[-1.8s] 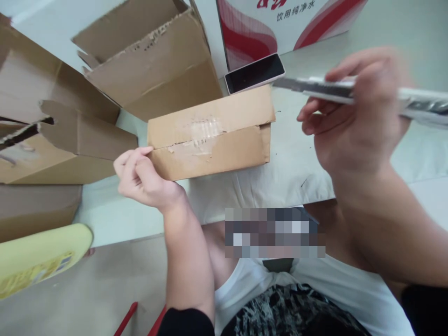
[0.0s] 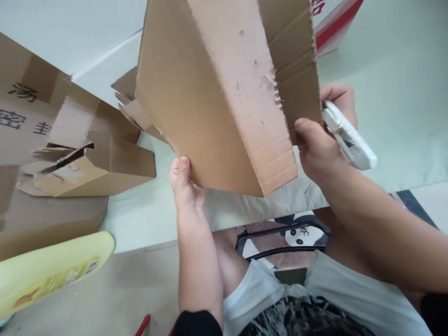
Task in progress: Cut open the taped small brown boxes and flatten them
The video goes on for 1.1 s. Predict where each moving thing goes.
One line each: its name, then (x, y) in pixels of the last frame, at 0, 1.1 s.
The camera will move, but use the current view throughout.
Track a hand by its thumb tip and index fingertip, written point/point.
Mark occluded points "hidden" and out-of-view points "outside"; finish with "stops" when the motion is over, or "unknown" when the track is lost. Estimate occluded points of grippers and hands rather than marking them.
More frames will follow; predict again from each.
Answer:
white utility knife: (348, 135) (318, 157)
left hand: (183, 157)/(187, 151) (179, 155)/(170, 151)
right hand: (289, 120)/(312, 105) (273, 149)/(294, 127)

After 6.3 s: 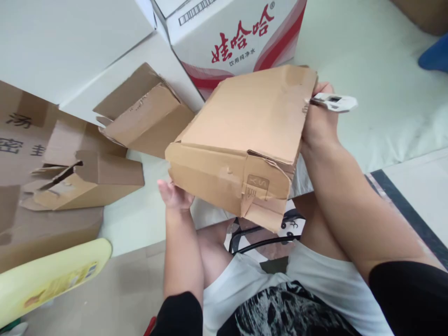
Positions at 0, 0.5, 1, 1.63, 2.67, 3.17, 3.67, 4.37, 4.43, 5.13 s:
small brown cardboard box: (242, 140) (218, 126) (229, 128) (259, 135) outside (300, 23) (300, 23) (300, 23) (300, 23) hidden
small brown cardboard box: (143, 114) (143, 114) (143, 114) (143, 114) (143, 114) (143, 114) (146, 123) (204, 179) (206, 177) (202, 180)
white utility knife: (307, 118) (339, 105) (284, 136) (367, 191) outside (254, 82) (160, 110) (259, 178) (264, 178) (263, 236)
left hand: (157, 176)/(184, 163) (161, 164)/(175, 155) (182, 158)/(192, 158) (235, 174)/(225, 161) (265, 182)/(264, 180) (234, 179)/(233, 179) (175, 171)/(174, 175) (169, 179)/(164, 167) (170, 180)/(163, 166) (170, 180)/(150, 153)

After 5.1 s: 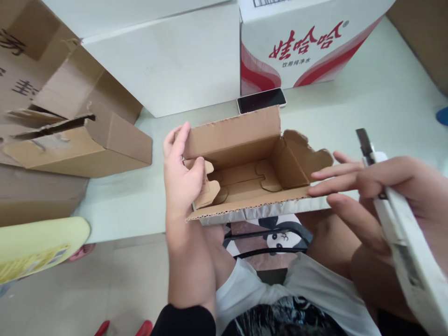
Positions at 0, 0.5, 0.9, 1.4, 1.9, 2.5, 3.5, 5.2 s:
small brown cardboard box: (249, 168) (248, 172) (263, 163) (271, 153) (259, 166) (270, 167) (268, 169) hidden
white utility knife: (399, 233) (320, 165) (336, 164) (355, 169) (403, 180) (354, 179) (343, 195) (326, 178)
left hand: (201, 161)/(193, 125) (189, 172)/(206, 155) (245, 205)/(242, 157) (234, 170)/(232, 171) (250, 170)/(246, 152) (259, 169)/(259, 155) (257, 164)/(260, 157) unknown
right hand: (316, 201)/(355, 208) (283, 166)/(310, 158) (303, 152)/(331, 144) (306, 158)/(316, 147) (339, 156)/(318, 155) (287, 159)/(287, 160) (285, 171)/(287, 176) (289, 153)/(292, 152)

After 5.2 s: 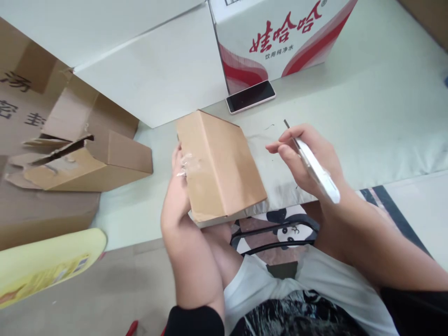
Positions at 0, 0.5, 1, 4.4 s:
small brown cardboard box: hidden (159, 127) (233, 149) hidden
white utility knife: (315, 168) (316, 158) (311, 164) hidden
right hand: (275, 147)/(278, 145) (279, 152)/(295, 138) (268, 162)/(287, 141) unknown

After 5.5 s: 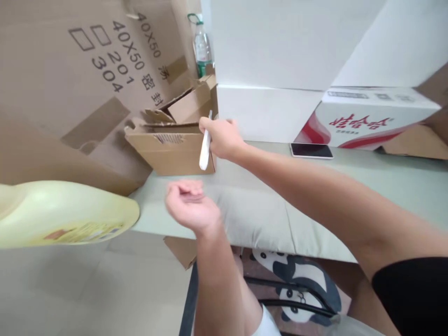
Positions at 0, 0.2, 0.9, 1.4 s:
small brown cardboard box: (174, 149) (245, 169) (384, 190) (379, 195)
white utility knife: (205, 147) (307, 169) (435, 223) outside
left hand: (178, 180)/(189, 194) (183, 178)/(189, 180) (314, 164)/(303, 178) (313, 168)/(291, 191)
right hand: (216, 137)/(208, 134) (285, 161)/(293, 159) (384, 205)/(410, 201) (403, 226)/(423, 237)

